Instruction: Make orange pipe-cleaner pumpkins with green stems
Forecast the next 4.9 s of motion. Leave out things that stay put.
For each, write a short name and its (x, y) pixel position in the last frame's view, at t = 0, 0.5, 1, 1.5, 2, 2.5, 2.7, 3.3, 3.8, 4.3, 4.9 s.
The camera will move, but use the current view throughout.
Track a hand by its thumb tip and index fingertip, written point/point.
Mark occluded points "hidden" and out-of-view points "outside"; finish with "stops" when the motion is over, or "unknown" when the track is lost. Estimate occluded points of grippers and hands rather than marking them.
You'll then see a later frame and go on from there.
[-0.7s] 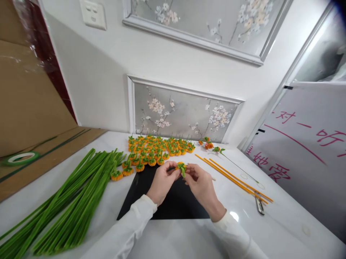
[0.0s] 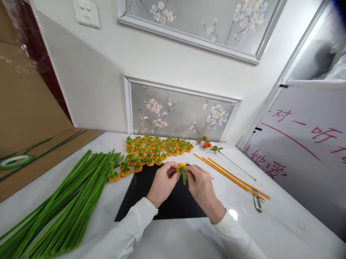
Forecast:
left hand: (181, 172)/(180, 169) (181, 174)/(182, 171) (180, 174)/(183, 173) (184, 174)/(182, 171) (185, 175)/(182, 173) (186, 174)/(187, 171) (186, 172)/(188, 170) (185, 170)/(183, 165) (186, 168)/(185, 172) (188, 172)/(187, 167) (188, 173)/(188, 163)
right hand: (188, 172)/(183, 174) (186, 171)/(183, 173) (184, 170)/(185, 177) (187, 174)/(183, 172) (185, 175)/(184, 170) (186, 171)/(187, 173) (188, 169)/(188, 169) (191, 175)/(190, 166) (187, 173)/(186, 171) (188, 170)/(188, 166) (192, 169)/(188, 170)

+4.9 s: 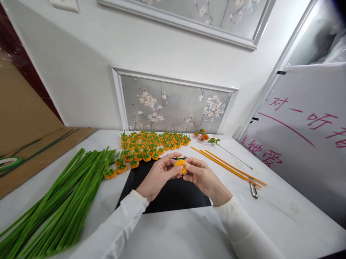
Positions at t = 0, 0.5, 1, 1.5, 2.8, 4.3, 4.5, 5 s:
left hand: (183, 166)/(183, 156) (179, 159)/(182, 161) (181, 164)/(182, 162) (180, 166)/(181, 167) (184, 172)/(185, 164) (185, 172)/(188, 167) (184, 172)/(187, 162) (187, 174)/(190, 168)
right hand: (186, 163)/(184, 164) (181, 166)/(182, 161) (182, 167)/(180, 165) (182, 168)/(179, 166) (181, 169)/(179, 162) (187, 165)/(182, 158) (186, 168)/(180, 159) (185, 170)/(181, 164)

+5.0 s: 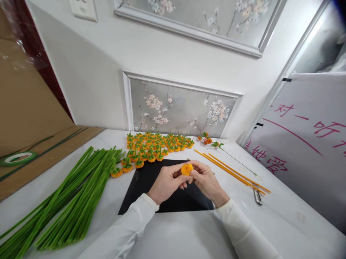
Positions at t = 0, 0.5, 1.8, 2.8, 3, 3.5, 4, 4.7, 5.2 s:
orange pipe-cleaner pumpkin with green stem: (187, 170) (186, 166) (186, 165) (184, 166) (183, 167) (182, 165) (181, 166) stops
left hand: (192, 175)/(195, 169) (190, 174)/(190, 165) (187, 171)/(190, 161) (186, 171)/(188, 161) (186, 171)/(188, 164) (187, 173)/(185, 159) (182, 171)/(184, 158) (185, 168)/(183, 160) (185, 167)/(182, 161)
right hand: (190, 171)/(186, 165) (190, 169)/(188, 161) (191, 168)/(188, 162) (190, 168)/(187, 164) (189, 169)/(186, 166) (188, 169)/(185, 162) (186, 168)/(184, 157) (187, 167)/(181, 164) (190, 167)/(184, 166)

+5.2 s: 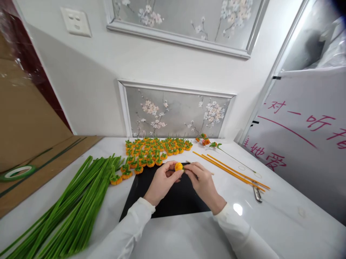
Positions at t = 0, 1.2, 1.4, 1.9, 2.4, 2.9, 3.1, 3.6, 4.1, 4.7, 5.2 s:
orange pipe-cleaner pumpkin with green stem: (178, 167) (181, 169) (179, 169) (182, 168) (180, 169) (173, 166) (174, 166) (180, 171) (180, 169) (180, 170) (189, 164)
left hand: (183, 171)/(181, 164) (183, 175)/(184, 161) (181, 173)/(183, 163) (183, 175)/(181, 158) (183, 174)/(183, 162) (174, 165)/(175, 159) (173, 166)/(175, 159) (182, 172)/(183, 164) (180, 171)/(181, 163) (181, 175)/(184, 162) (178, 171)/(178, 153)
right hand: (188, 170)/(183, 169) (186, 172)/(182, 165) (186, 172)/(182, 165) (187, 171)/(186, 160) (188, 171)/(186, 157) (194, 167)/(191, 155) (191, 168)/(186, 159) (193, 168)/(182, 164) (194, 168)/(183, 163) (191, 165)/(189, 175) (185, 173)/(186, 179)

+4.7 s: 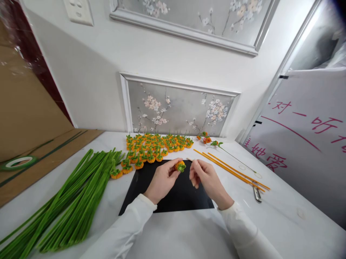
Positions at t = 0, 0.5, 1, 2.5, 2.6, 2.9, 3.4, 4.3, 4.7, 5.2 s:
orange pipe-cleaner pumpkin with green stem: (180, 166) (190, 161) (184, 167) (182, 167) (182, 167) (182, 168) (182, 167) (183, 164) (182, 164) (185, 160)
left hand: (181, 171)/(185, 159) (179, 168)/(179, 150) (184, 173)/(187, 160) (184, 171)/(186, 163) (184, 170)/(187, 163) (185, 167)/(188, 163) (185, 167)/(188, 163) (186, 171)/(187, 161) (186, 171)/(186, 162) (186, 176)/(181, 160)
right hand: (192, 162)/(189, 172) (186, 170)/(186, 176) (182, 176)/(186, 184) (186, 170)/(185, 164) (186, 169)/(184, 164) (187, 168)/(184, 167) (189, 168)/(188, 159) (187, 169)/(183, 172) (187, 169)/(185, 173) (190, 162)/(189, 165)

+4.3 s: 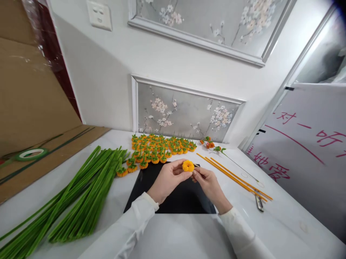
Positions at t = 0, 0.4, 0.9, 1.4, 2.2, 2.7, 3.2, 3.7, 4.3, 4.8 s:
orange pipe-cleaner pumpkin with green stem: (188, 166) (188, 166) (190, 163) (162, 162) (158, 163) (150, 165) stops
orange pipe cleaner: (231, 178) (231, 178) (231, 178) (231, 178) (231, 178) (231, 178) (231, 178) (231, 178) (237, 170) (187, 205)
orange pipe cleaner: (237, 179) (237, 179) (237, 179) (237, 179) (237, 179) (237, 179) (237, 179) (234, 170) (226, 161) (184, 186)
left hand: (193, 173)/(193, 164) (192, 173)/(192, 164) (191, 178)/(187, 162) (169, 166)/(163, 162) (157, 172)/(167, 168) (164, 172)/(175, 171) (171, 164)/(177, 164) (182, 171)/(185, 169) (181, 170)/(183, 168) (168, 160)/(171, 159)
right hand: (192, 171)/(188, 174) (192, 172)/(190, 175) (196, 164)/(194, 168) (169, 159)/(171, 162) (158, 161)/(160, 163) (153, 161)/(153, 159) (250, 148)/(241, 149) (228, 167)/(223, 165) (217, 159)/(212, 157) (174, 175)/(176, 176)

